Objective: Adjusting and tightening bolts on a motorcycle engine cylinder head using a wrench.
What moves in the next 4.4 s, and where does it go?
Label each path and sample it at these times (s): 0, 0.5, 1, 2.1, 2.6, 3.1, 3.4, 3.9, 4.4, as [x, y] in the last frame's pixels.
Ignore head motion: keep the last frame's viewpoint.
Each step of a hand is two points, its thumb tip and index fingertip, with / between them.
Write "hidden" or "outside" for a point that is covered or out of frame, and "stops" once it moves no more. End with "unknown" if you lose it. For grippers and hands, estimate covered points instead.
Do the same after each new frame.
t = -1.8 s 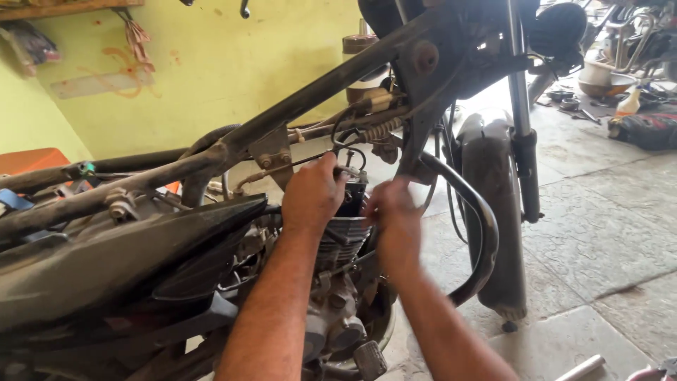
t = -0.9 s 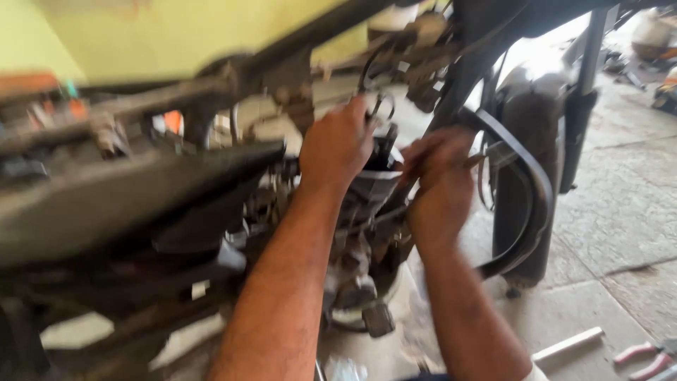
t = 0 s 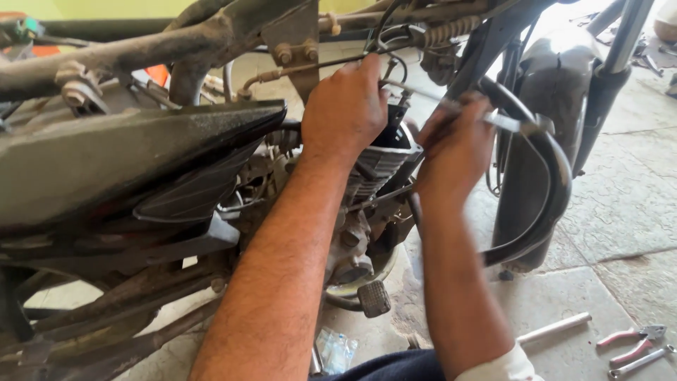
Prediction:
metal ring wrench: [446, 103] [457, 98] [431, 102] [441, 102] [462, 109] [461, 103] [404, 125] [426, 108] [456, 110]
left hand: [385, 91]/[373, 78] [389, 87]/[375, 70] [388, 81]/[377, 73] [390, 83]/[377, 79] [392, 85]/[376, 80] [399, 87]/[380, 83] stops
right hand: [477, 109]/[439, 116] [494, 92]/[467, 87] [457, 113]/[433, 112] [461, 105]/[425, 109] [474, 115]/[445, 111] [473, 111]/[455, 102] [434, 124]/[404, 126] [443, 109]/[421, 112] [467, 110]/[445, 108]

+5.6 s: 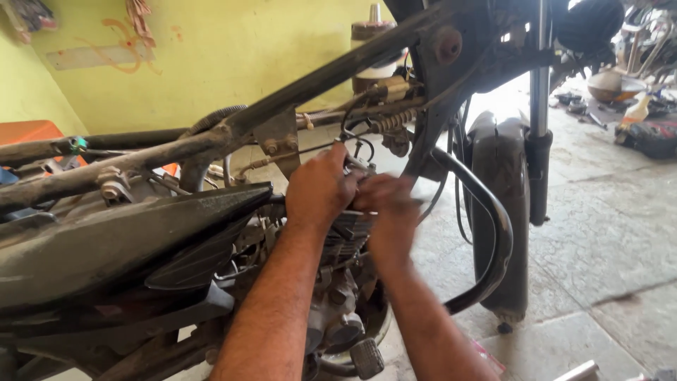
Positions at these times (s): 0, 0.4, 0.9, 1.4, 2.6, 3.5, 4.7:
metal ring wrench: [370, 182] [346, 189] [346, 188] [356, 190] [410, 167] [391, 172] [407, 178]
right hand: [393, 184]/[373, 186] [354, 200]/[345, 197] [362, 201]/[351, 202] [362, 200]/[359, 203] [421, 165]/[400, 166] [409, 174]/[391, 172] [417, 172]/[404, 171]

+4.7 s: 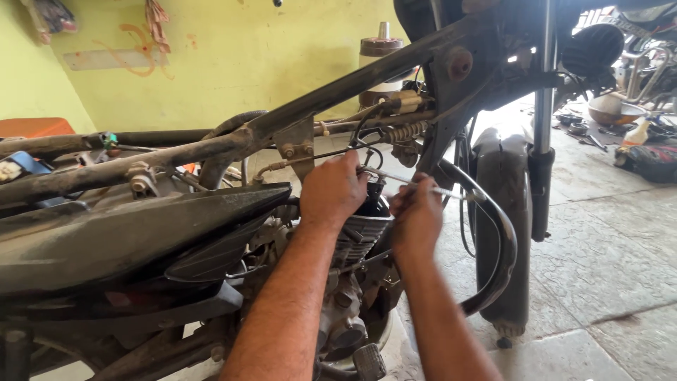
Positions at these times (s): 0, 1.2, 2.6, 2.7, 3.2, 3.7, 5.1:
metal ring wrench: [417, 185] [363, 192] [363, 197] [371, 193] [361, 190] [388, 192] [376, 188]
right hand: [427, 180]/[414, 179] [370, 208]/[363, 207] [376, 212]/[370, 206] [374, 207]/[367, 207] [368, 201]/[364, 197] [397, 193]/[386, 196] [388, 196]/[377, 196]

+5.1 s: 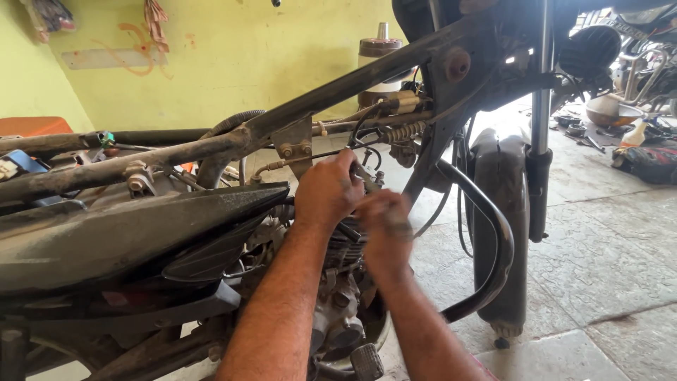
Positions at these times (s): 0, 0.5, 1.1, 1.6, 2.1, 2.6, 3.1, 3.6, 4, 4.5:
metal ring wrench: [372, 188] [361, 189] [415, 188] [376, 191] [415, 188] [416, 186] [419, 182] [404, 188] [362, 200] [386, 196]
right hand: [384, 197]/[372, 197] [365, 206]/[356, 210] [417, 182]/[403, 179] [388, 192]/[379, 192] [421, 187]/[410, 189] [431, 184]/[414, 178] [438, 183]/[420, 180] [415, 184]/[398, 185] [362, 217]/[357, 210] [393, 208]/[383, 204]

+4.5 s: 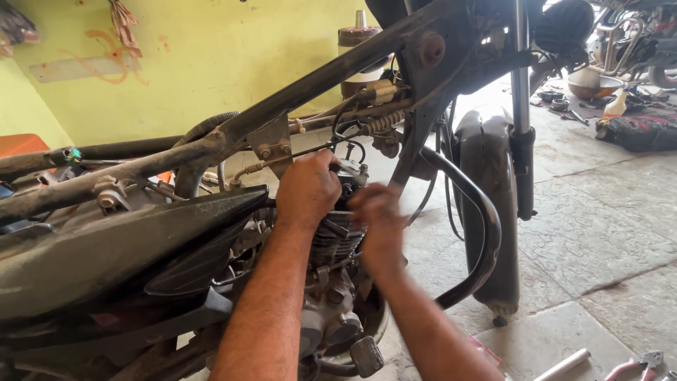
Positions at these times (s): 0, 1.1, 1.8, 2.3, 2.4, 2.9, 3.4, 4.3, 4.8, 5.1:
metal ring wrench: [363, 186] [393, 174] [356, 191] [369, 183] [333, 199] [352, 189] [374, 179] [391, 179] [392, 178] [349, 193]
right hand: [370, 198]/[361, 195] [416, 174]/[395, 175] [354, 210]/[349, 210] [386, 196]/[369, 202] [332, 217]/[332, 218] [366, 203]/[353, 203] [397, 186]/[367, 192] [413, 179]/[400, 177] [412, 178]/[400, 172] [354, 205]/[350, 200]

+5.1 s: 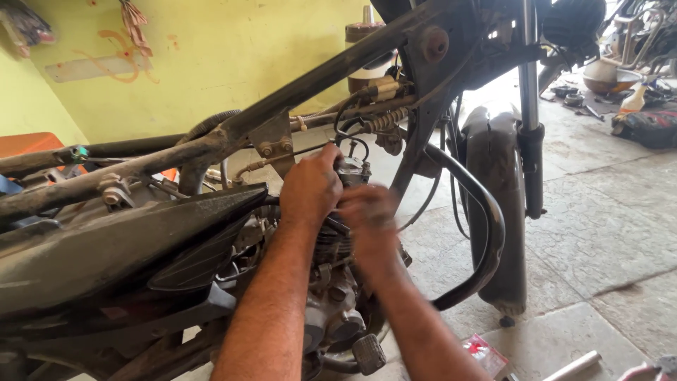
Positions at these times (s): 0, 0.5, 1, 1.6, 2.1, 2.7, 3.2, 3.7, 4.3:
metal ring wrench: [355, 190] [333, 194] [346, 193] [364, 192] [396, 177] [364, 195] [403, 178] [396, 189] [321, 175]
left hand: [332, 171]/[337, 162] [332, 167]/[338, 162] [331, 166]/[338, 163] [330, 168]/[336, 160] [329, 163]/[339, 165] [334, 169]/[340, 166] [336, 168]/[340, 162] [338, 173]/[342, 165] [348, 164]/[342, 155]
right hand: [359, 203]/[356, 197] [346, 201]/[338, 198] [369, 201]/[351, 201] [362, 203]/[363, 201] [440, 176]/[423, 168] [401, 217]/[378, 229] [476, 175]/[450, 181] [468, 190]/[449, 215] [294, 184]/[297, 188]

